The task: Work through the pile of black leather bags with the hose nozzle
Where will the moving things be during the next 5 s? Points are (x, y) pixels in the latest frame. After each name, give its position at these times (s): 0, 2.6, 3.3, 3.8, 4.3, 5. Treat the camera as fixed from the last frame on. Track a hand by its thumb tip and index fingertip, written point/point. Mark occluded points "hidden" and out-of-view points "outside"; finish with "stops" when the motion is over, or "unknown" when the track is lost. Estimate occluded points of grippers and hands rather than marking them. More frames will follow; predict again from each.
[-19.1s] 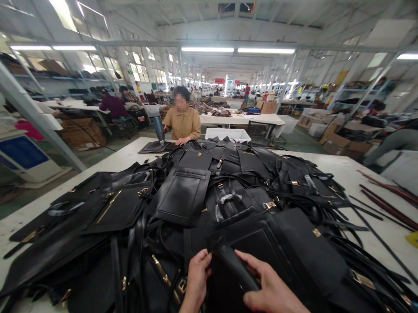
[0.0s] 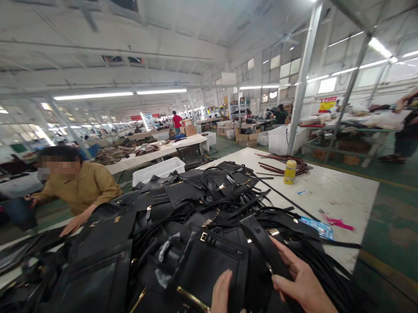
black hose nozzle: (265, 246) hidden hidden (68, 289) (56, 295) (190, 243)
black leather bag panel with flap and gold clasp: hidden (49, 298) (82, 308) outside outside (63, 271)
black leather bag with gold zipper and straps: (212, 270) hidden hidden hidden hidden (186, 245)
left hand: (239, 301)/(232, 273) outside (68, 274)/(74, 257) (67, 284)/(74, 280) (51, 305)/(59, 304) (142, 262)/(146, 249)

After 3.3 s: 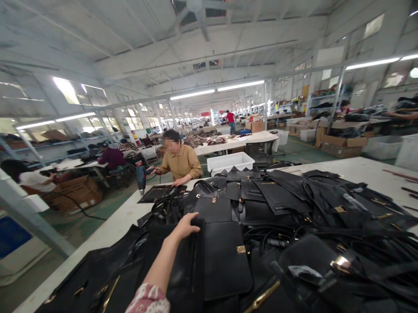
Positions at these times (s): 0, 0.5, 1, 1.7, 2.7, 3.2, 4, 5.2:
black hose nozzle: hidden (222, 254) (215, 254) (399, 300) outside outside outside outside
black leather bag panel with flap and gold clasp: (199, 259) (175, 279) (194, 278) (184, 226) stops
left hand: (197, 228)/(198, 215) (201, 238)/(204, 237) (200, 253)/(203, 254) (266, 259)/(261, 243) outside outside outside/(305, 304) (294, 299)/(284, 287)

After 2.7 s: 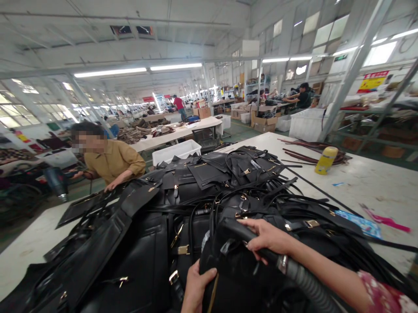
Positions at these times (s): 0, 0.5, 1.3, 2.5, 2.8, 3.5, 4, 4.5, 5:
black hose nozzle: (243, 236) (242, 257) (254, 275) (276, 279) (255, 251) (285, 259) outside outside outside
black leather bag with gold zipper: (235, 283) (234, 286) (227, 293) (222, 297) (221, 300) outside outside outside outside
left hand: (216, 271)/(214, 260) (218, 272)/(215, 260) (206, 258)/(204, 254) (198, 254)/(195, 249) (197, 253)/(194, 249) outside outside outside outside
right hand: (250, 251)/(234, 223) (260, 276)/(232, 245) (273, 302)/(243, 264) (306, 311)/(265, 270) (272, 279)/(252, 239) (297, 283)/(286, 242) outside outside outside

